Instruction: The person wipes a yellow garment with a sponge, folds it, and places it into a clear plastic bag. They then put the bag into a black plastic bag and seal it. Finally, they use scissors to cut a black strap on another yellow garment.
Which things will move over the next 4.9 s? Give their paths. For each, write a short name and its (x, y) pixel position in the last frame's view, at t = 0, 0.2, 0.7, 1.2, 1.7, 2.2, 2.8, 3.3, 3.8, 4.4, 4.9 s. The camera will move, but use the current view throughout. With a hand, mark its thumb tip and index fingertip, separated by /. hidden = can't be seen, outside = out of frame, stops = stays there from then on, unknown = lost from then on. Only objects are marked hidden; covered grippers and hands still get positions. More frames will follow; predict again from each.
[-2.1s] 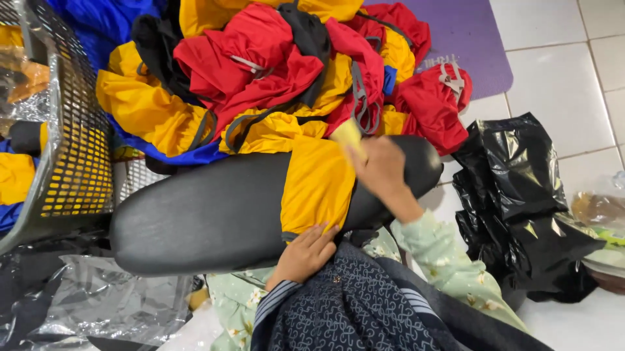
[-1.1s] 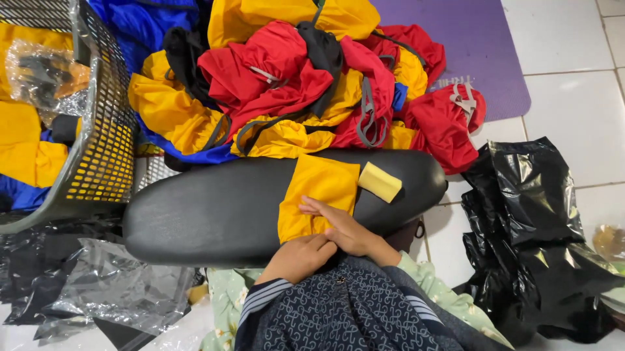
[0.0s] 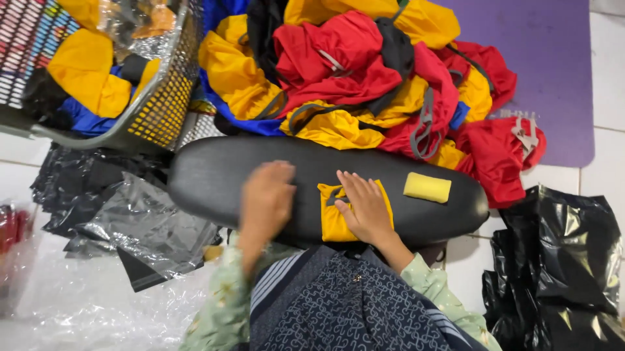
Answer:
yellow garment with gray trim: (353, 210) (353, 207) (353, 208) (357, 218) (392, 229) (401, 192) (347, 188) (325, 198) (323, 189) (325, 199) (307, 172)
clear plastic bag: (151, 224) (151, 224) (140, 233) (116, 177) (282, 146) (281, 146) (281, 142) (293, 140) (297, 155) (299, 178) (296, 172)
left hand: (289, 186)/(290, 170) (189, 204)/(177, 191) (193, 253)/(192, 232) (181, 182)/(176, 176) (318, 224)/(322, 181) (276, 202)/(277, 198) (262, 194)/(267, 176) (289, 208)/(299, 189) (298, 228)/(309, 207) (341, 240)/(337, 205) (333, 239)/(326, 204)
right hand: (337, 202)/(337, 172) (335, 202)/(334, 181) (337, 194)/(340, 181) (343, 224)/(343, 184) (392, 242)/(404, 210) (395, 208)/(435, 158) (358, 211)/(378, 181) (322, 218)/(316, 217) (328, 215)/(317, 208) (331, 245)/(325, 227) (321, 219)/(310, 198)

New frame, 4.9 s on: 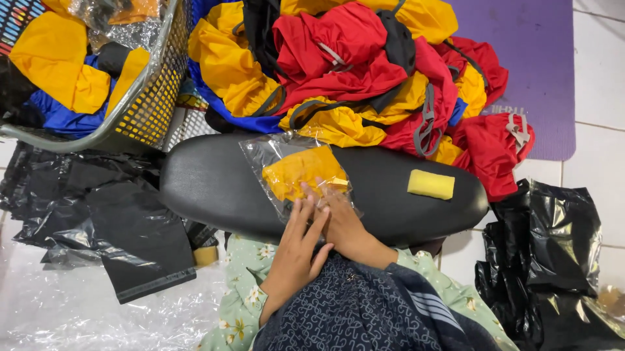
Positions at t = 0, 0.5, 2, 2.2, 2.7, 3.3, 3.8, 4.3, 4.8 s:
yellow garment with gray trim: (305, 174) (300, 165) (348, 199) (369, 174) (350, 192) (344, 203) (340, 209) (346, 207) (344, 198)
clear plastic bag: (298, 175) (299, 174) (355, 206) (366, 220) (346, 227) (346, 208) (346, 200) (342, 197) (347, 189)
left hand: (331, 245)/(326, 210) (316, 243)/(317, 219) (301, 190)/(317, 178) (310, 241)/(323, 234) (298, 230)/(321, 198) (325, 225)/(327, 220) (321, 225)/(304, 215) (352, 214)/(355, 184) (345, 212)/(346, 179)
right hand: (317, 223)/(308, 201) (314, 217)/(298, 194) (417, 192)/(417, 188) (449, 255)/(437, 247) (376, 246)/(376, 217) (373, 227)/(368, 219) (373, 216)/(380, 193) (367, 232)/(394, 216) (330, 221)/(348, 182)

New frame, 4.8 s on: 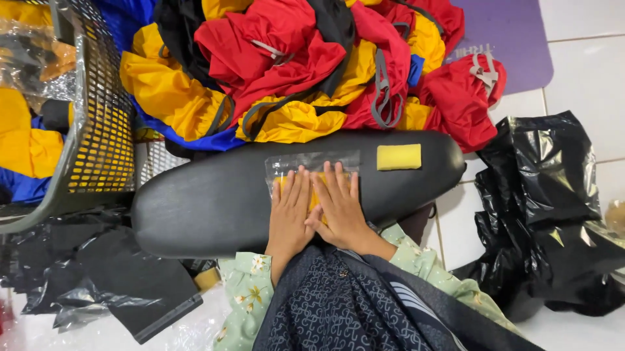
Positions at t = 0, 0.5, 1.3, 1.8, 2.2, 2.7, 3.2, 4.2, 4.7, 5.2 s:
yellow garment with gray trim: (313, 193) (315, 193) (311, 184) (326, 198) (327, 203) (325, 207) (374, 207) (341, 215) (333, 223) (326, 231)
clear plastic bag: (313, 183) (313, 185) (311, 185) (325, 202) (326, 208) (326, 212) (375, 210) (344, 215) (337, 223) (329, 229)
black plastic mailer bag: (137, 281) (137, 281) (137, 281) (136, 266) (131, 254) (117, 222) (252, 210) (262, 181) (263, 184) (255, 185)
left hand: (319, 206)/(310, 173) (318, 204)/(308, 177) (187, 246)/(137, 257) (181, 315)/(145, 286) unknown
right hand: (306, 219)/(313, 176) (304, 217)/(312, 178) (315, 202)/(333, 194) (329, 218)/(311, 196) (331, 222)/(313, 205) (327, 229)/(312, 209) (387, 248)/(360, 214) (321, 236)/(314, 229) (308, 244)/(303, 238) (333, 241)/(320, 234)

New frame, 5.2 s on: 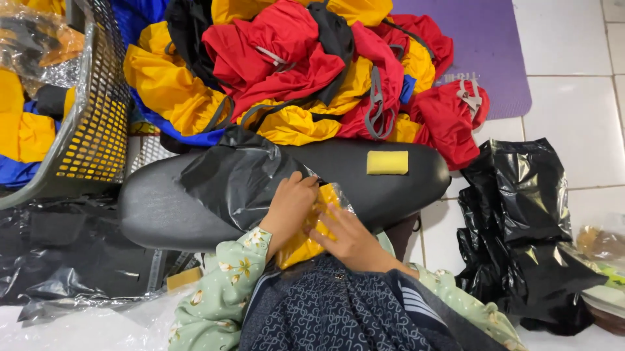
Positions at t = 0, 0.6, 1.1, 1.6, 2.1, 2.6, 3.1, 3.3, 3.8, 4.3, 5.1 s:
yellow garment with gray trim: (312, 226) (313, 226) (313, 226) (302, 223) (297, 221) (294, 217) (293, 223) (292, 233) (284, 233) hidden hidden
clear plastic bag: (315, 224) (316, 225) (316, 225) (307, 222) (302, 220) (300, 217) (298, 223) (292, 234) (284, 234) hidden hidden
black plastic mailer bag: (246, 178) (300, 185) (287, 169) (279, 171) (276, 168) (270, 166) (266, 172) (279, 183) (265, 187) (267, 190) (268, 197)
left hand: (309, 197)/(317, 186) (340, 233)/(352, 228) (253, 252)/(241, 259) (323, 243)/(304, 224) (309, 240)/(288, 224) (297, 236)/(292, 226) (291, 247)/(294, 234) (291, 257)/(294, 246) (295, 254)/(292, 256) (301, 257)/(296, 252) (301, 281)/(300, 274)
right hand: (318, 235)/(306, 229) (313, 238)/(311, 236) (321, 240)/(304, 226) (316, 237)/(302, 223) (313, 250)/(296, 233) (314, 236)/(296, 219) (311, 237)/(301, 227) (314, 232)/(308, 229) (296, 231)/(290, 223) (306, 245)/(297, 228) (273, 248)/(275, 239)

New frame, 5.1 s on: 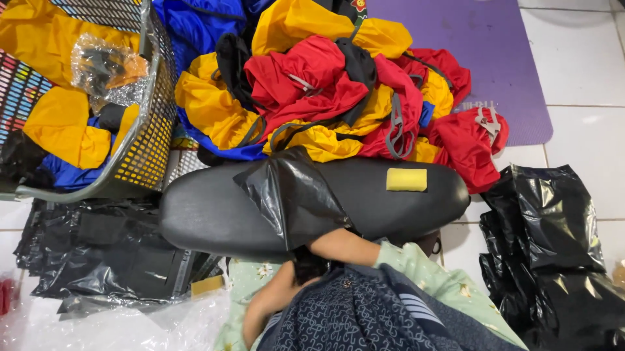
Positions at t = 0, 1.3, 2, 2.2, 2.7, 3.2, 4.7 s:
black plastic mailer bag: (291, 200) (331, 195) (312, 220) (312, 219) (310, 211) (312, 204) (311, 203)
left hand: (318, 282)/(317, 276) (257, 208)/(290, 193) (277, 249)/(294, 230) (273, 242)/(283, 230) (321, 234)/(319, 220) (323, 218)/(310, 186) (297, 200)/(301, 188)
right hand: (294, 247)/(295, 240) (390, 193)/(393, 185) (351, 231)/(351, 230) (342, 225)/(345, 218) (340, 204)/(348, 186) (304, 231)/(298, 195) (300, 195)/(301, 177)

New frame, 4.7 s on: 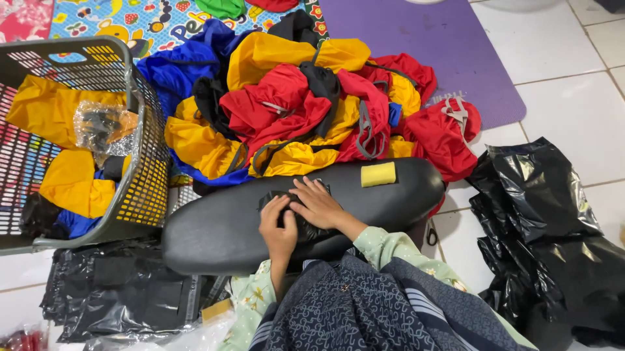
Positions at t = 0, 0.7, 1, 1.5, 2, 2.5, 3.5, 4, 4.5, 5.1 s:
black plastic mailer bag: (298, 210) (308, 202) (310, 220) (317, 219) (311, 226) (317, 247) (521, 189) (526, 179) stops
yellow garment with gray trim: (293, 159) (293, 159) (293, 159) (293, 159) (293, 159) (293, 159) (293, 159) (293, 159) (303, 163) (317, 107)
left hand: (288, 211)/(289, 199) (224, 214)/(249, 198) (229, 211)/(257, 199) (299, 215)/(285, 201) (305, 218)/(294, 201) (302, 236)/(286, 205) (303, 225)/(297, 209) (301, 221)/(292, 208) (292, 152)/(284, 137) (223, 147)/(214, 129)
right hand: (290, 206)/(292, 191) (326, 214)/(312, 201) (303, 232)/(305, 205) (302, 221)/(293, 194) (308, 236)/(304, 198) (348, 249)/(351, 226) (530, 209)/(553, 217) (440, 153)/(459, 142) (306, 157)/(304, 147) (370, 109)/(368, 100)

